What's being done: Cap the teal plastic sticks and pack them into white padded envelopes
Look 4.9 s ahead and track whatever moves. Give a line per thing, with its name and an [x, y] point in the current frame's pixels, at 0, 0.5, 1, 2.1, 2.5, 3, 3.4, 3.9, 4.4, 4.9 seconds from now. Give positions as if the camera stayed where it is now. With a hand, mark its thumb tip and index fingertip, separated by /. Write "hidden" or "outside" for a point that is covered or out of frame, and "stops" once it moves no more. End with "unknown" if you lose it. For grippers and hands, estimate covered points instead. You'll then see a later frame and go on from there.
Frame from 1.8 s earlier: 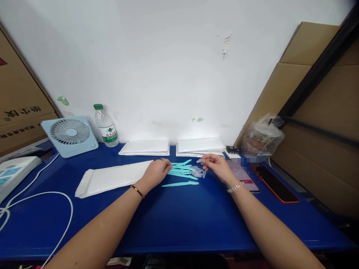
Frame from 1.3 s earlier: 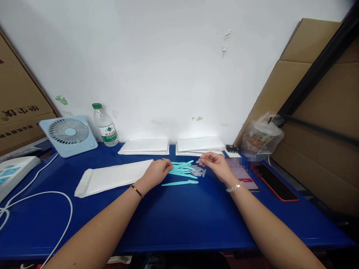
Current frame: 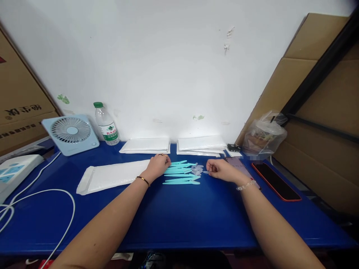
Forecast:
left hand: [170, 163]/[169, 165] [177, 164]/[175, 166] [173, 163]/[171, 164] [174, 166]/[173, 167] [178, 168]/[176, 169] [175, 172]/[175, 171] [174, 170]/[173, 171] [176, 167]/[175, 169] [178, 171]/[176, 171] [175, 172]/[172, 173]
right hand: [210, 174]/[207, 171] [205, 160]/[205, 159] [203, 166]/[198, 166] [200, 165]/[199, 162] [195, 169]/[194, 166] [197, 172]/[195, 171] [201, 171]/[201, 172] [199, 165]/[196, 164] [198, 170]/[196, 169] [200, 166]/[198, 167]

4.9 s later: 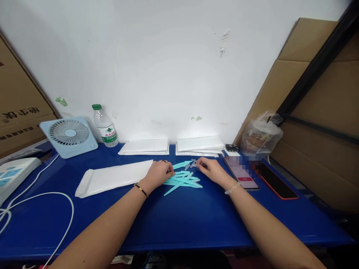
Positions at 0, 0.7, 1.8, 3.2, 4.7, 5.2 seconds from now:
left hand: [174, 173]/[171, 174] [175, 169]/[171, 171] [178, 179]/[175, 179] [178, 173]/[176, 172] [171, 163]/[169, 168] [171, 171]/[170, 171]
right hand: [199, 166]/[197, 167] [195, 167]/[195, 167] [198, 167]/[197, 168] [199, 164]/[198, 165] [199, 159]/[196, 158] [201, 163]/[197, 164]

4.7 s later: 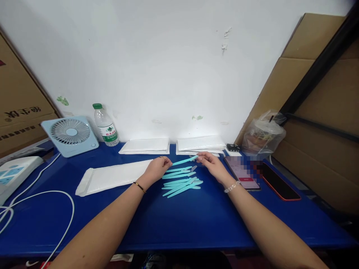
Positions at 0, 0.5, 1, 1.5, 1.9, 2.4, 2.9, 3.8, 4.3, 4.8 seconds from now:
bunch of teal plastic sticks: [181, 180] [181, 180] [181, 180] [181, 180] [181, 180] [181, 180] [181, 180] [181, 180] [181, 180] [189, 179]
small clear plastic cap: [194, 168] [194, 168] [194, 168] [194, 168] [194, 168] [200, 168] [200, 166] [201, 168] [194, 171] hidden
left hand: [171, 163]/[170, 167] [171, 171]/[170, 171] [170, 166]/[169, 170] [174, 166]/[172, 170] [171, 165]/[170, 169] [184, 182]/[181, 175] [183, 177]/[179, 179] [179, 174]/[177, 177] [180, 172]/[177, 175] [186, 192]/[182, 167]
right hand: [199, 159]/[196, 157] [201, 163]/[198, 164] [198, 163]/[196, 161] [195, 166]/[191, 163] [197, 167]/[192, 165] [204, 168]/[201, 169] [203, 168]/[201, 168] [205, 169]/[203, 169] [198, 171]/[195, 170] [197, 177]/[195, 173]

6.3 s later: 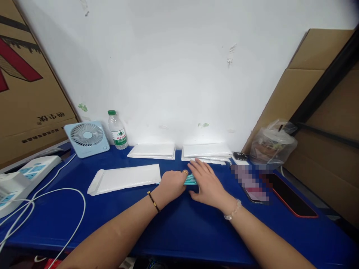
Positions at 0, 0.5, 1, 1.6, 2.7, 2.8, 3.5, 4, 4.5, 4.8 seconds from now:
white padded envelope: [125, 179] [126, 179] [165, 194] [168, 181] [173, 180] [173, 179] [175, 173] [179, 179] [173, 213] [172, 211]
bunch of teal plastic sticks: [190, 179] [190, 177] [202, 170] [203, 177] [199, 178] [200, 177] [202, 147] hidden hidden hidden
left hand: [184, 184]/[186, 178] [149, 173]/[146, 164] [152, 176]/[142, 158] [171, 191]/[180, 174] [184, 186]/[187, 170] [184, 185]/[188, 170] [178, 180]/[185, 151] [178, 164]/[180, 161] [162, 255]/[166, 261] [162, 241]/[168, 234]
right hand: [191, 187]/[187, 169] [203, 180]/[202, 179] [209, 174]/[209, 173] [213, 178]/[211, 180] [204, 171]/[188, 163] [204, 172]/[185, 162] [200, 161]/[200, 155] [203, 161]/[194, 148] [190, 253]/[185, 253] [186, 240]/[184, 240]

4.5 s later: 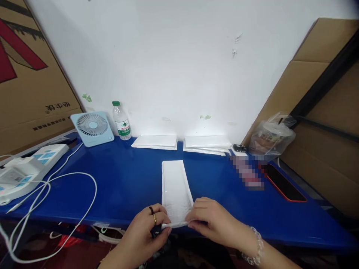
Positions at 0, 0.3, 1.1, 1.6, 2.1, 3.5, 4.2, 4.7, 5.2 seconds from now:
white padded envelope: [177, 193] [176, 192] [192, 157] [208, 138] stops
white padded envelope: [155, 140] [155, 140] [155, 140] [155, 140] [156, 139] [183, 136] [159, 132] [129, 146] [165, 154]
bunch of teal plastic sticks: hidden hidden hidden hidden hidden [199, 168] [202, 161] [193, 168] [194, 174]
left hand: [168, 225]/[170, 230] [166, 217]/[171, 212] [162, 187]/[161, 167] [157, 194]/[158, 180] [156, 188]/[152, 175] [191, 134]/[181, 126] [164, 126]/[156, 121] [122, 137]/[126, 134] [153, 143]/[156, 141]
right hand: [191, 225]/[186, 225] [187, 215]/[185, 216] [207, 158]/[206, 160] [224, 134]/[227, 133] [172, 142]/[171, 143] [199, 157]/[195, 157] [205, 151]/[205, 158] [201, 154]/[201, 163] [198, 157]/[197, 155]

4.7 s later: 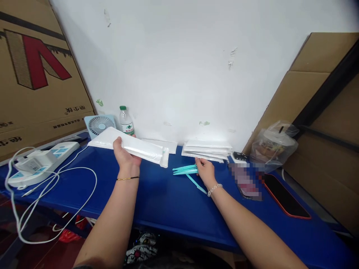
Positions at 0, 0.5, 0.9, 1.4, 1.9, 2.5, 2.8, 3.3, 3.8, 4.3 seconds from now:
white padded envelope: [129, 146] [161, 156] [165, 153] [165, 154] [150, 162] [132, 171] stops
left hand: [122, 137]/[126, 135] [151, 144]/[154, 143] [155, 143]/[162, 142] [156, 144]/[163, 142] unknown
right hand: [196, 158]/[197, 167] [193, 161]/[192, 159] [188, 166]/[189, 164] [189, 167]/[189, 167] [201, 169]/[201, 170] [201, 164]/[202, 165] [202, 166]/[202, 166] [197, 172]/[199, 173] [200, 169]/[202, 170] [205, 179]/[202, 170]

